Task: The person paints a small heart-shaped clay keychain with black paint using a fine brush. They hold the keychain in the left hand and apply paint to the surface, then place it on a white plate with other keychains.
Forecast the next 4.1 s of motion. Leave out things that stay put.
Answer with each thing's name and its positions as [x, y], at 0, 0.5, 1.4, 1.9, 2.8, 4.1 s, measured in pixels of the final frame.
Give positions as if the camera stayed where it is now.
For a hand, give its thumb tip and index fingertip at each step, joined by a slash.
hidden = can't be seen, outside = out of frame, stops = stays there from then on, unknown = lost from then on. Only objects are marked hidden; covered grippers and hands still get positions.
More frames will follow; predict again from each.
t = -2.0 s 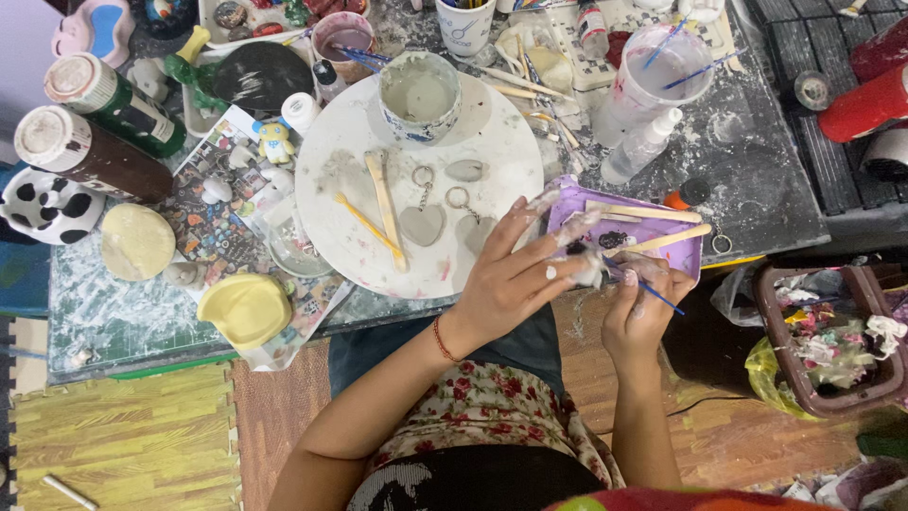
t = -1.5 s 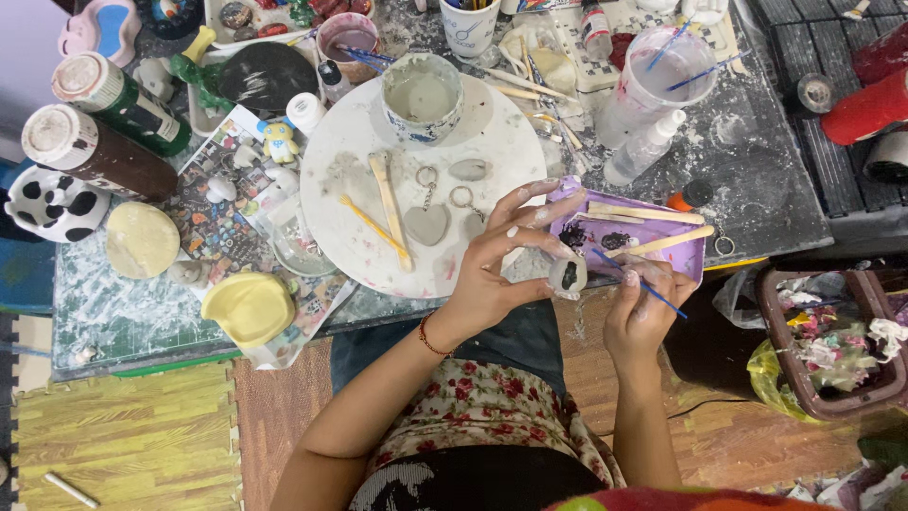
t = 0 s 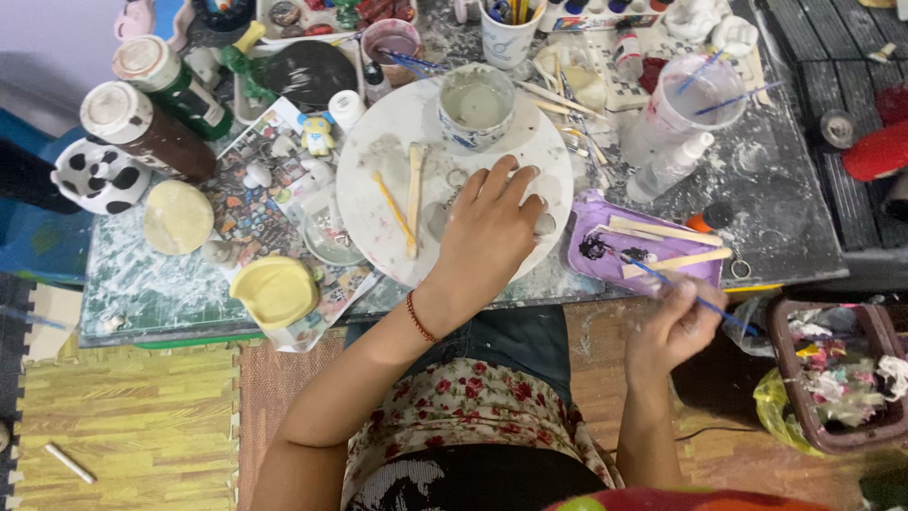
gray clay piece with black paint: [545, 223] [449, 263] stops
fine blue paintbrush: [695, 298] [743, 238] [825, 134] [758, 196] [613, 330] hidden
small black paint jar: hidden hidden [770, 126] [685, 283] [569, 319] [511, 330]
black paint jar lid: hidden hidden [788, 116] [703, 278] [585, 318] [561, 228]
left hand: [529, 234]/[534, 205] [643, 234]/[647, 216] [699, 238]/[728, 197] [672, 309]/[674, 259] [565, 349]/[558, 318] [512, 352]/[505, 320]
right hand: [684, 280]/[676, 282] [795, 290]/[770, 268] [760, 126]/[799, 108] [683, 294]/[710, 265] [605, 355]/[575, 324] [564, 249]/[589, 221]

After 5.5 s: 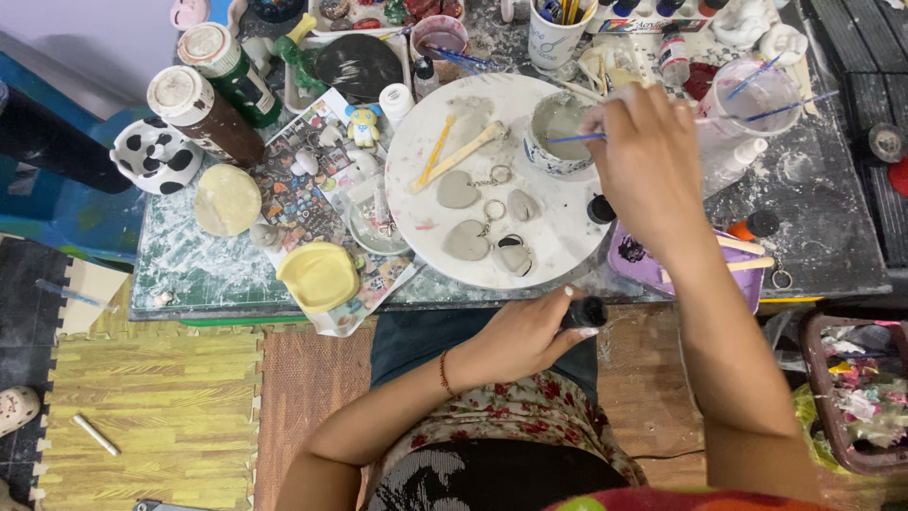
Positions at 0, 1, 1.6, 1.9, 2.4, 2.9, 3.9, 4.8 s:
fine blue paintbrush: [603, 136] [587, 226] [595, 195] [611, 136] [592, 257] [571, 260] [640, 129] [721, 379]
small black paint jar: [586, 312] [577, 304] [577, 302] [579, 305] [569, 323] [574, 317] [605, 292] [601, 307]
left hand: [586, 333]/[576, 296] [578, 324]/[570, 289] [579, 324]/[569, 289] [580, 324]/[573, 290] [566, 343]/[570, 306] [570, 337]/[569, 300] [608, 309]/[607, 273] [595, 321]/[613, 289]
right hand: [588, 144]/[596, 135] [543, 240]/[556, 221] [570, 208]/[575, 197] [579, 144]/[585, 119] [555, 277]/[558, 244] [550, 268]/[556, 252] [622, 132]/[619, 115] [740, 374]/[695, 352]

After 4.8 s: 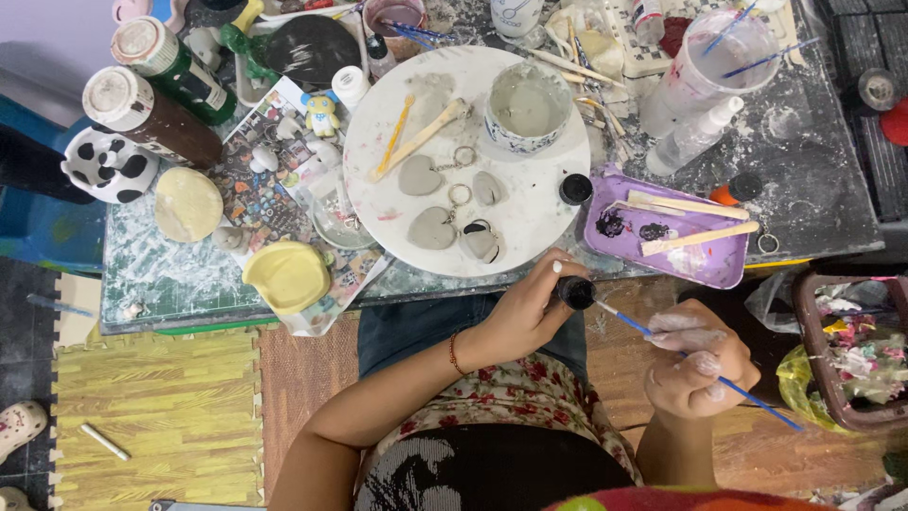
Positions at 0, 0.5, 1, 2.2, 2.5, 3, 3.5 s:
fine blue paintbrush: [695, 363] [685, 342] [690, 312] [673, 269] [677, 273] [680, 274] [689, 276]
small black paint jar: [576, 292] [575, 291] [574, 289] [569, 282] stops
left hand: [571, 307]/[586, 274] [573, 305]/[583, 274] [582, 303]/[586, 274] [578, 297]/[575, 268] stops
right hand: [711, 359]/[670, 335] [702, 345]/[661, 324] [744, 303]/[684, 308] [653, 246]/[663, 256] [656, 250]/[666, 260] [660, 252]/[666, 262] [672, 253]/[678, 263]

